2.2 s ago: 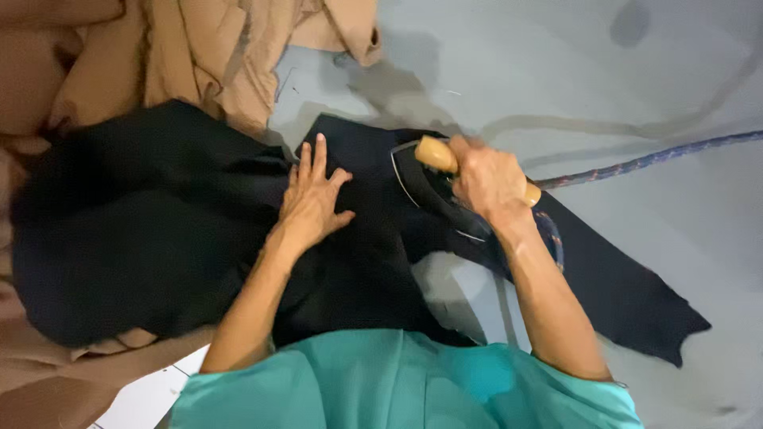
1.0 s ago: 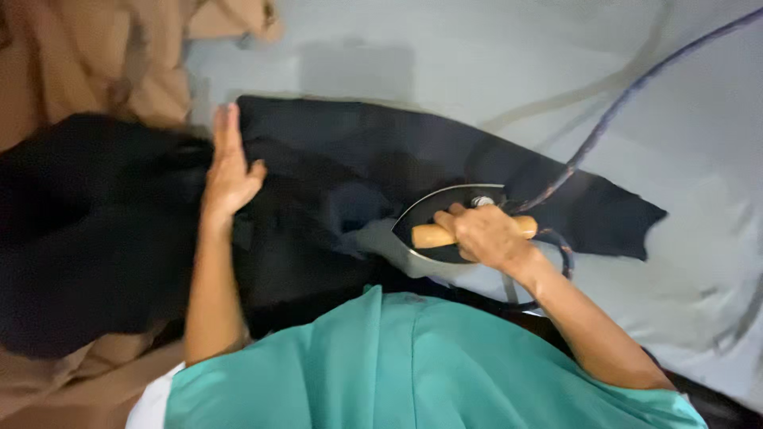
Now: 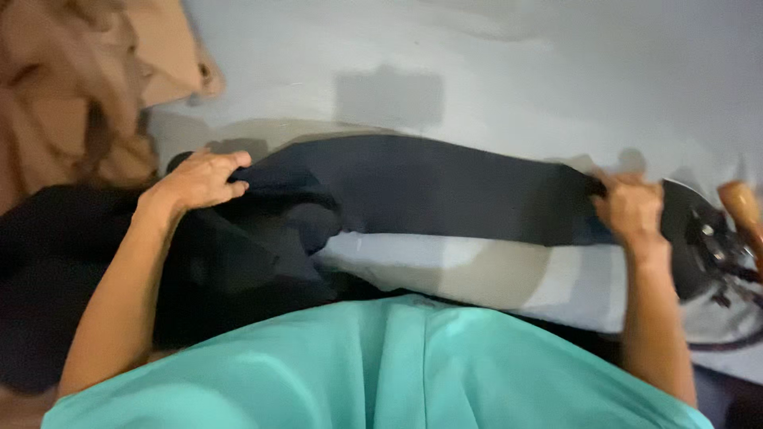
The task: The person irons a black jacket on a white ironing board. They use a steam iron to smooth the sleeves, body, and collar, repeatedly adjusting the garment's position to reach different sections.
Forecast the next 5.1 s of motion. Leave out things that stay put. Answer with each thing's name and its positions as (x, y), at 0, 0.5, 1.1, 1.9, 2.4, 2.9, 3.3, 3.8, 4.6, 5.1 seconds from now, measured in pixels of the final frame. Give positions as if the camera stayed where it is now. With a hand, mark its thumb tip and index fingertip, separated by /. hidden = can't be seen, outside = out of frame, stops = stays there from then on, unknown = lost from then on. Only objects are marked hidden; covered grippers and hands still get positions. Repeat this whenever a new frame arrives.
black jacket: (244, 238) (247, 255) (261, 237) (253, 269) (193, 92) (403, 46) (361, 78) stops
steam iron with wooden handle: (706, 238) (706, 238) (706, 238) (706, 238) (706, 238) (706, 238) (706, 238) (689, 234) (575, 207) (406, 108)
left hand: (242, 187)/(246, 158) (236, 217)/(232, 201) (256, 194)/(254, 192) (217, 313)/(199, 300) (38, 28)/(48, 19) unknown
right hand: (593, 195)/(598, 171) (673, 233)/(668, 219) (669, 220)/(670, 208) (631, 258)/(626, 240) (684, 188)/(687, 176) (707, 211)/(707, 203) (589, 228)/(586, 204) (694, 207)/(735, 186) (593, 190)/(590, 170) (461, 107)/(455, 87)

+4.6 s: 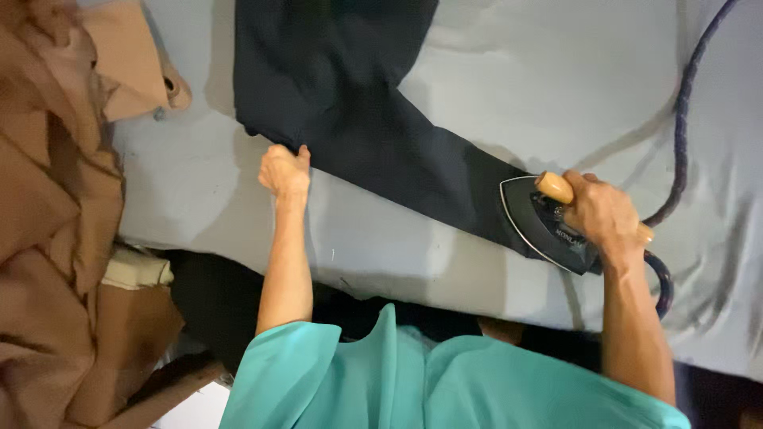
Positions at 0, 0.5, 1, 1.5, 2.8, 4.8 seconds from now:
black jacket: (346, 95) (343, 97) (322, 55) (355, 41) (321, 62) (302, 73)
steam iron with wooden handle: (558, 220) (404, 132) (312, 104) (365, 101) (316, 105) (678, 251)
left hand: (307, 145)/(292, 159) (283, 174)/(287, 184) (226, 94)/(239, 117) (283, 62)/(270, 67) (175, 114)/(179, 104) outside
right hand: (572, 200)/(569, 180) (445, 121)/(438, 102) (372, 92)/(360, 70) (424, 83)/(420, 65) (373, 103)/(362, 75) (440, 176)/(455, 155)

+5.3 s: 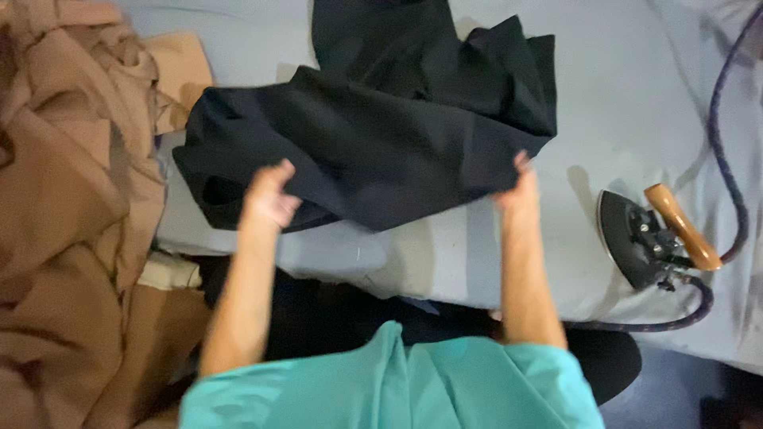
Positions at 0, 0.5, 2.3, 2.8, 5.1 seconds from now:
black jacket: (381, 137) (302, 98) (384, 16) (360, 142) (341, 147)
left hand: (287, 153)/(287, 155) outside (107, 18)/(100, 11) (196, 213)/(192, 210) (446, 104)/(438, 63)
right hand: (521, 140)/(508, 136) (721, 128)/(722, 98) (649, 33)/(648, 52) (563, 264)/(582, 248) unknown

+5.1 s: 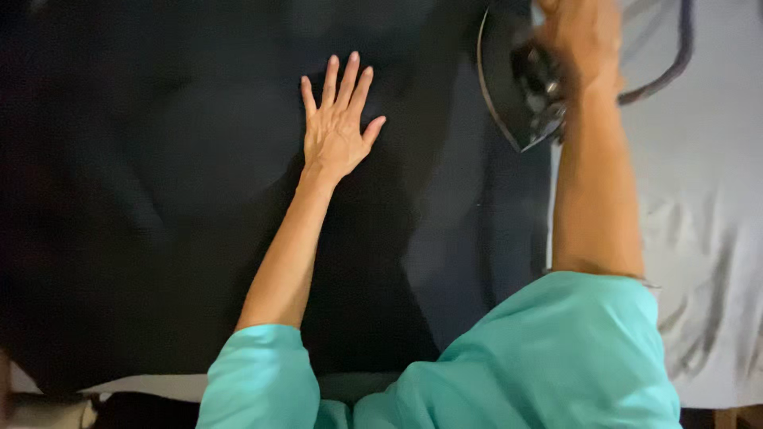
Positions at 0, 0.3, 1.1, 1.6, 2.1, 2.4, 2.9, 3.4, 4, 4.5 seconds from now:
black jacket: (274, 167) (274, 167) (274, 167) (274, 167) (274, 167) (265, 180) (434, 181) (390, 144) (370, 164) (370, 164)
steam iron with wooden handle: hidden (547, 183) outside (560, 419) outside outside outside (691, 357) outside (584, 340)
left hand: (390, 111)/(372, 54) (394, 162)/(377, 108) (277, 311)/(243, 272) (389, 285)/(374, 246) (457, 324)/(461, 312) (478, 311)/(474, 304) (684, 361)/(707, 351) (194, 210)/(125, 218) (272, 277)/(245, 256) (344, 197)/(340, 179)

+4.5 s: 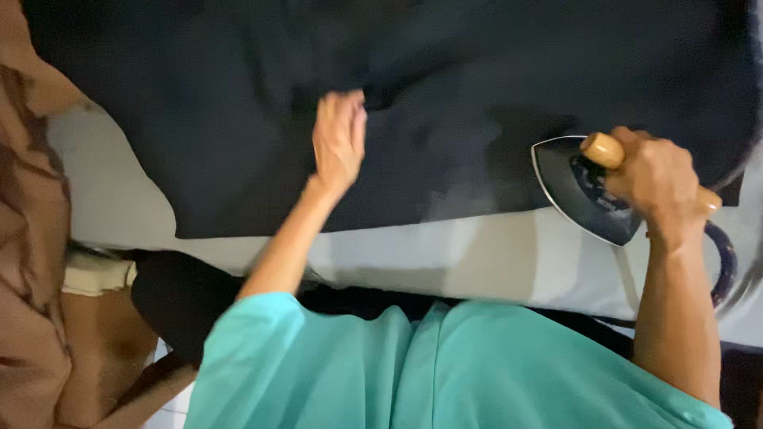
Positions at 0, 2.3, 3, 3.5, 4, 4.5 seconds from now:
steam iron with wooden handle: (596, 185) (148, 130) (108, 161) (169, 134) (375, 84) (717, 145)
left hand: (369, 108)/(367, 88) (56, 95)/(73, 101) (20, 210)/(46, 155) (28, 196)/(51, 152) (142, 153)/(87, 141) (120, 126)/(109, 117)
right hand: (617, 170)/(611, 142) (177, 98)/(153, 76) (179, 134)/(156, 114) (203, 113)/(179, 100) (505, 95)/(503, 73) outside

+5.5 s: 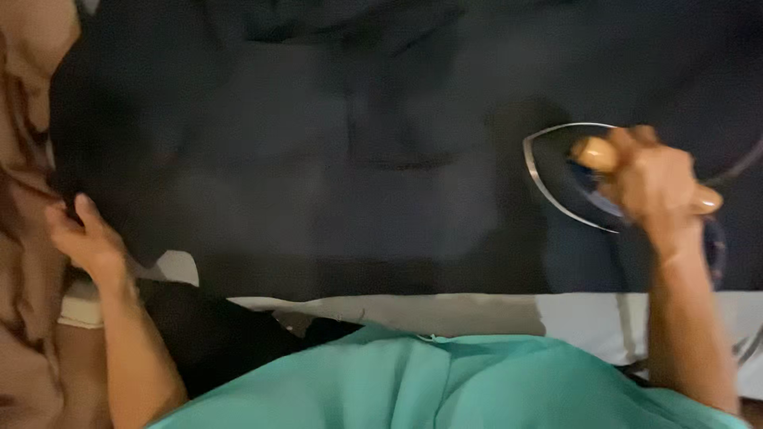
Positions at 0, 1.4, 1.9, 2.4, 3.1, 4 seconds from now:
black jacket: (393, 143) (430, 152) (430, 152) (430, 152) (388, 123) (344, 139)
steam iron with wooden handle: (590, 176) (289, 71) (413, 89) outside outside outside
left hand: (70, 191)/(56, 194) (195, 19)/outside (212, 46)/outside (455, 118)/(464, 61) (499, 246)/(500, 230) (434, 169)/(427, 158)
right hand: (615, 179)/(620, 145) (324, 56)/(308, 26) (416, 80)/(408, 44) outside (613, 275)/(613, 241) (614, 150)/(634, 151)

